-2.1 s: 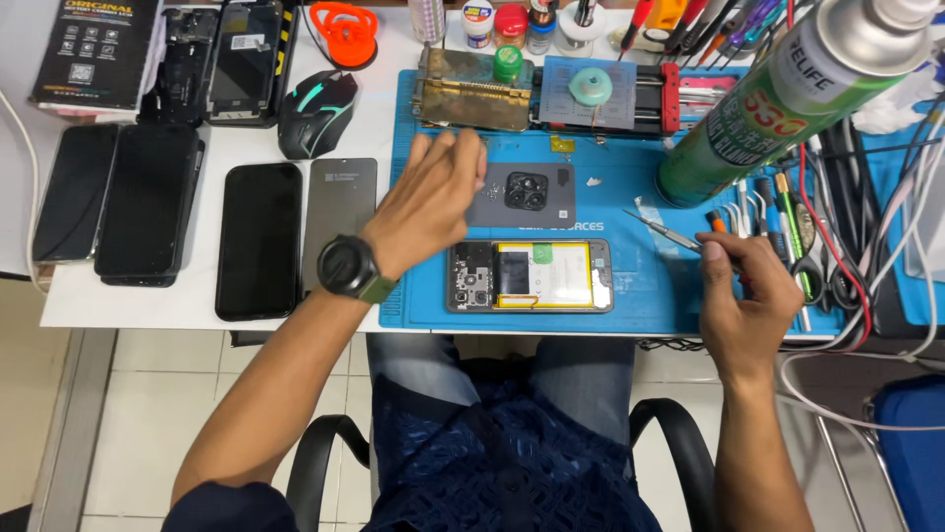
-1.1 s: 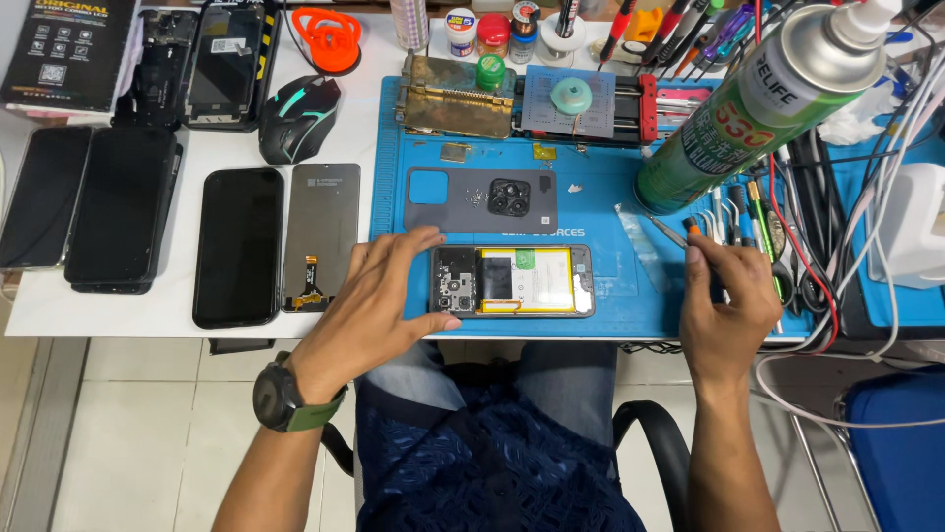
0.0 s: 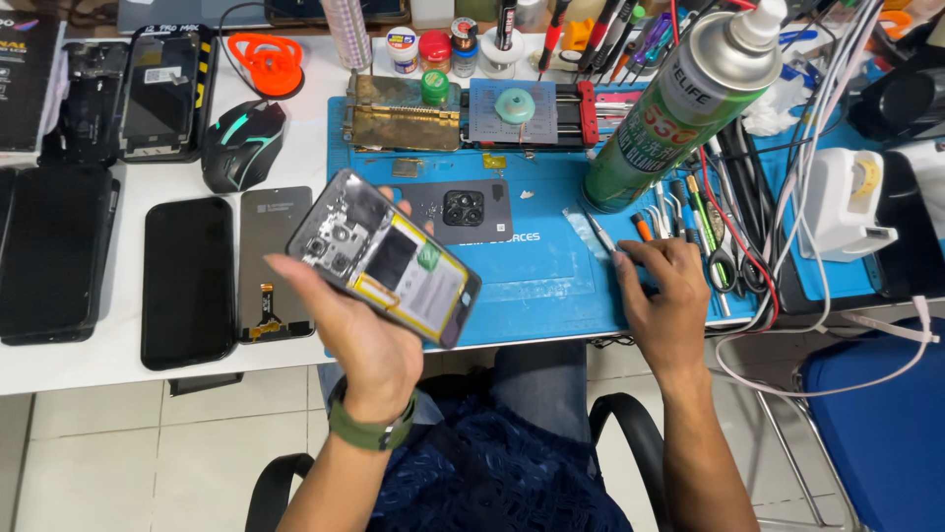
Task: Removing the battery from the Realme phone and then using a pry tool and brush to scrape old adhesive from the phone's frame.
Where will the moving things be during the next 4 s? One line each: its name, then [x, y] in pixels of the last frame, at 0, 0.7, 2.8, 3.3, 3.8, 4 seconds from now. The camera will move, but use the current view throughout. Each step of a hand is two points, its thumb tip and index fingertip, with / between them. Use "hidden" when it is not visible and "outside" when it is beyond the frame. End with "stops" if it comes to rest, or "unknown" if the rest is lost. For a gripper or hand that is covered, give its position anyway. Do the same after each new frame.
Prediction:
opened phone with exposed yellow-edged battery: [384, 257] [423, 397] hidden [265, 380] [376, 392] [393, 393]
green Relife 530 spray can: [673, 118] [790, 49] hidden hidden hidden hidden
slim silver screwdriver with red cap: [608, 244] [627, 241] stops
left hand: [275, 277]/[365, 202] [331, 357]/[425, 321] unknown
right hand: [621, 264]/[623, 251] [749, 71]/[865, 1] unknown

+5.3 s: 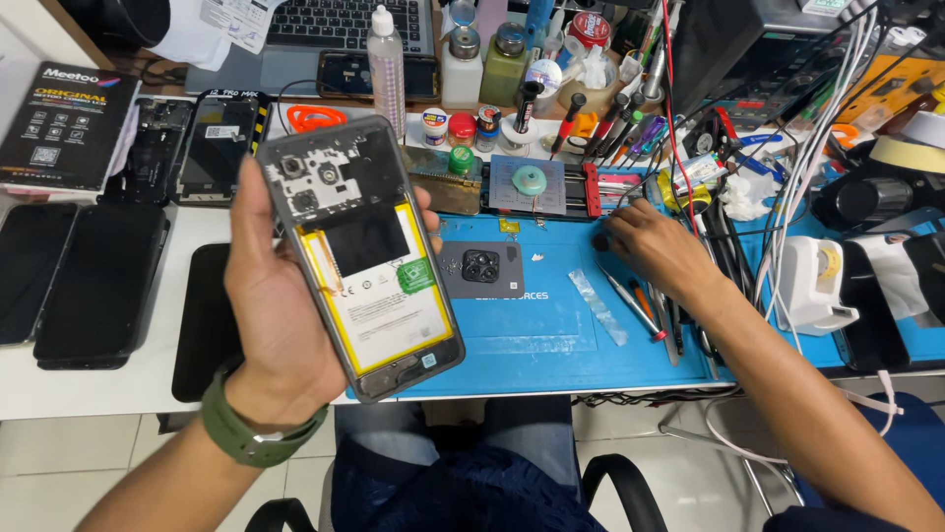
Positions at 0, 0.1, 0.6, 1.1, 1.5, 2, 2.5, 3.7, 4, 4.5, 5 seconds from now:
opened phone with exposed yellow-edged battery: [362, 259] [386, 266] [420, 285] [435, 332] [454, 357] [457, 364] [463, 368] [461, 395] [462, 395] [461, 383] [465, 389]
left hand: [246, 177]/[394, 171] [288, 192]/[414, 186] [339, 225]/[441, 219] [365, 274]/[451, 267] [383, 301]/[466, 291] [388, 312]/[470, 303] [397, 312]/[487, 313] [406, 325]/[495, 341] [404, 325]/[497, 340] [399, 326]/[490, 326] [408, 332]/[498, 336]
right hand: [613, 249]/[609, 235] [618, 246]/[609, 232] [618, 244]/[605, 231] [627, 248]/[608, 228] [637, 247]/[604, 240] [625, 247]/[615, 236] [597, 261]/[601, 263] [498, 332]/[503, 327] [499, 332]/[504, 323] [509, 328]/[493, 312] [507, 328]/[505, 344]

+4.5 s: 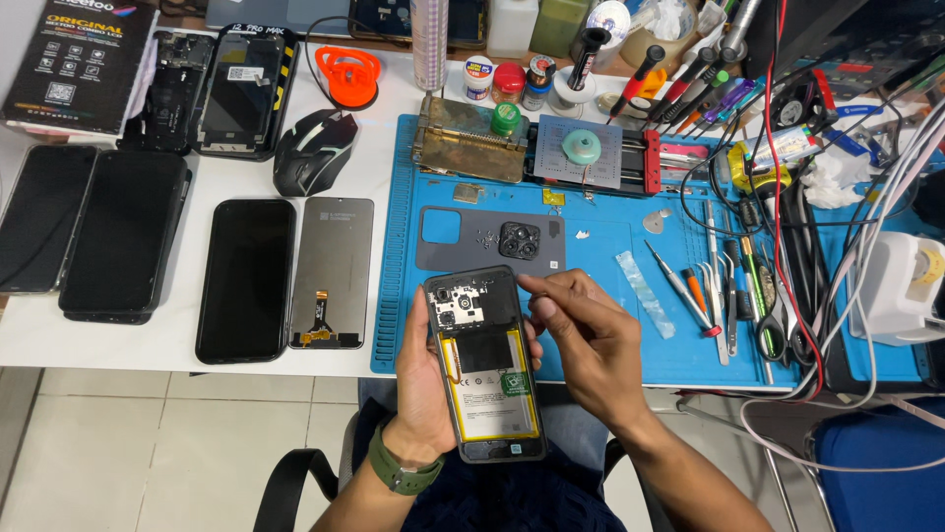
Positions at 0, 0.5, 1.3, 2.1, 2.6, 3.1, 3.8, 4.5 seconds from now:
opened phone with exposed yellow-edged battery: [484, 365] [489, 371] [505, 374] [497, 366] [488, 367] [467, 363] [463, 385] [525, 376]
small SIM card tray: hidden hidden hidden [541, 286] [539, 288] [553, 261] [474, 257] [478, 257]
left hand: [421, 299]/[521, 306] [431, 306]/[528, 317] [450, 310]/[541, 320] [441, 306]/[536, 315] [436, 301]/[530, 316] [403, 301]/[498, 313] [409, 459]/[409, 312] [501, 437]/[468, 337]
right hand: [542, 313]/[526, 293] [540, 312]/[535, 327] [550, 299]/[539, 298] [548, 300]/[537, 301] [553, 295]/[565, 295] [566, 270]/[581, 271] [489, 289]/[494, 289] [688, 284]/[680, 274]

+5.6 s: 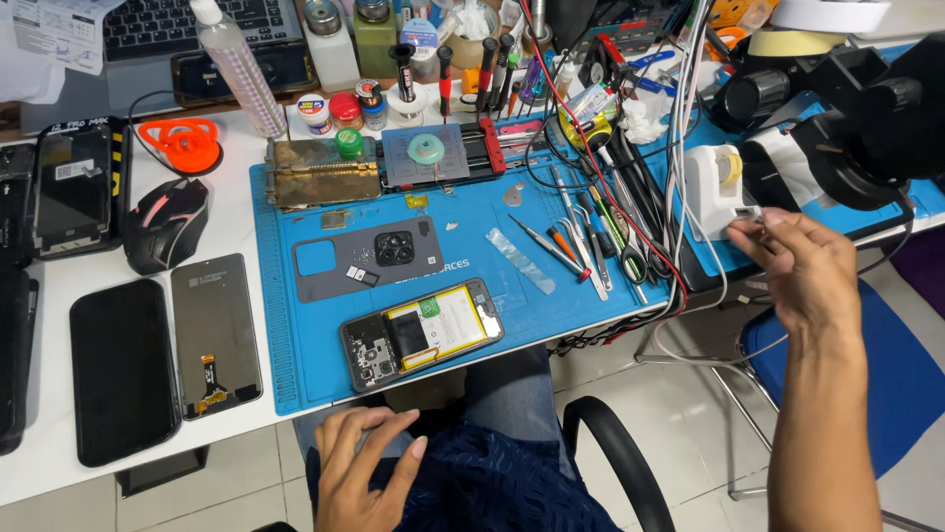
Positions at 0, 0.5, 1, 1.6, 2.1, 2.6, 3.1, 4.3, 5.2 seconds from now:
large black phone with dark screen: [12, 355] [12, 355] [12, 355] [12, 355] [12, 355] [12, 355] [12, 355] [12, 355] outside
left hand: [422, 450]/[418, 420] [414, 453]/[414, 431] [332, 280]/[337, 259] [326, 276]/[354, 259] [323, 274]/[345, 257] [338, 288]/[336, 295] [341, 285]/[333, 297] [345, 299]/[338, 286] [37, 333]/outside
right hand: [764, 222]/[759, 229] [747, 244]/[757, 252] [424, 258]/[419, 255] [412, 247]/[403, 249] [386, 261]/[385, 274] [354, 270]/[358, 278] [356, 252]/[338, 244] [385, 239]/[370, 255] [416, 251]/[383, 241]

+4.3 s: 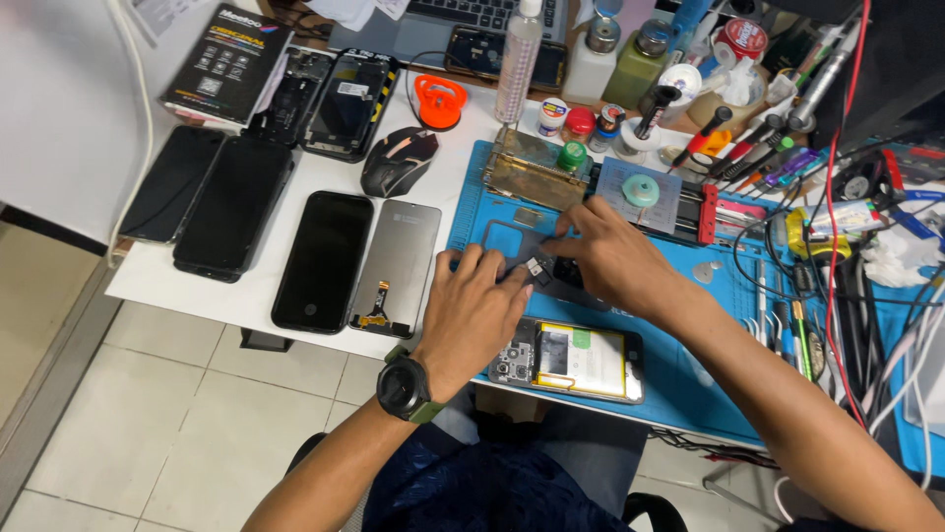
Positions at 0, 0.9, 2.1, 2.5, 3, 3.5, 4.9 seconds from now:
large black phone with dark screen: [235, 204] [256, 168] [244, 185] [188, 168] [191, 163] [179, 172] [179, 172]
left hand: [529, 295]/[523, 280] [292, 204]/[232, 163] [278, 244]/[200, 183] [219, 219]/[153, 192] [217, 217]/[165, 197] [274, 273]/[248, 251] [364, 309]/[330, 275]
right hand: [575, 256]/[554, 264] [605, 283]/[579, 259] [643, 304]/[621, 279] [664, 305]/[646, 280] [673, 311]/[661, 285] [679, 322]/[665, 294] [674, 339]/[661, 310]

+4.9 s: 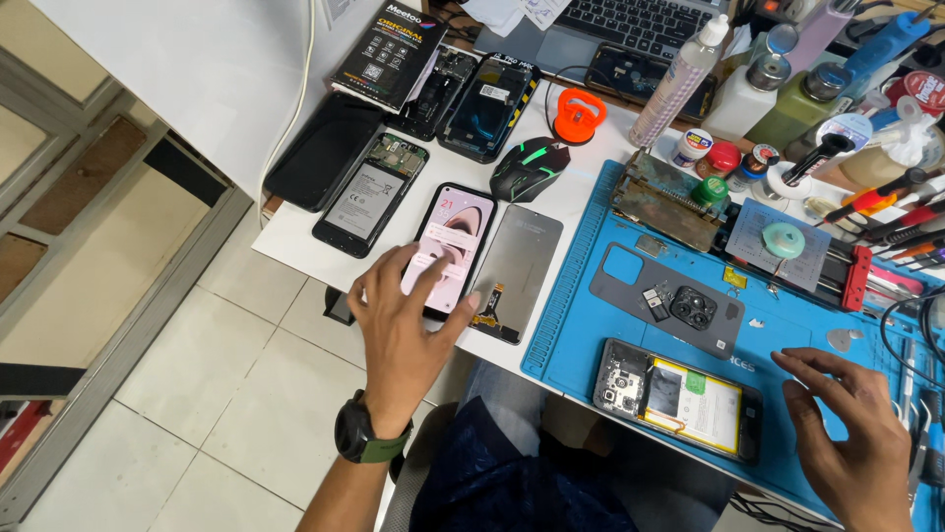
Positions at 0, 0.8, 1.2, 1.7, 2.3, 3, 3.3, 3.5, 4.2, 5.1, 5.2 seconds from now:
left hand: [480, 308]/[454, 270] [492, 318]/[472, 289] [478, 274]/[432, 228] [481, 275]/[449, 225] [474, 252]/[443, 189] [620, 325]/[635, 307] [617, 330]/[643, 313] [616, 329]/[642, 312] [631, 311]/[648, 302] [630, 294]/[650, 296] [632, 296]/[655, 298]
right hand: [792, 400]/[781, 366] [789, 405]/[779, 371] [788, 408]/[778, 372] [790, 409]/[779, 374] [797, 420]/[784, 390] [740, 380]/[714, 351] [709, 317]/[659, 298] [705, 309]/[657, 300] [716, 316]/[666, 299] [706, 316]/[687, 307] [731, 337]/[723, 333]

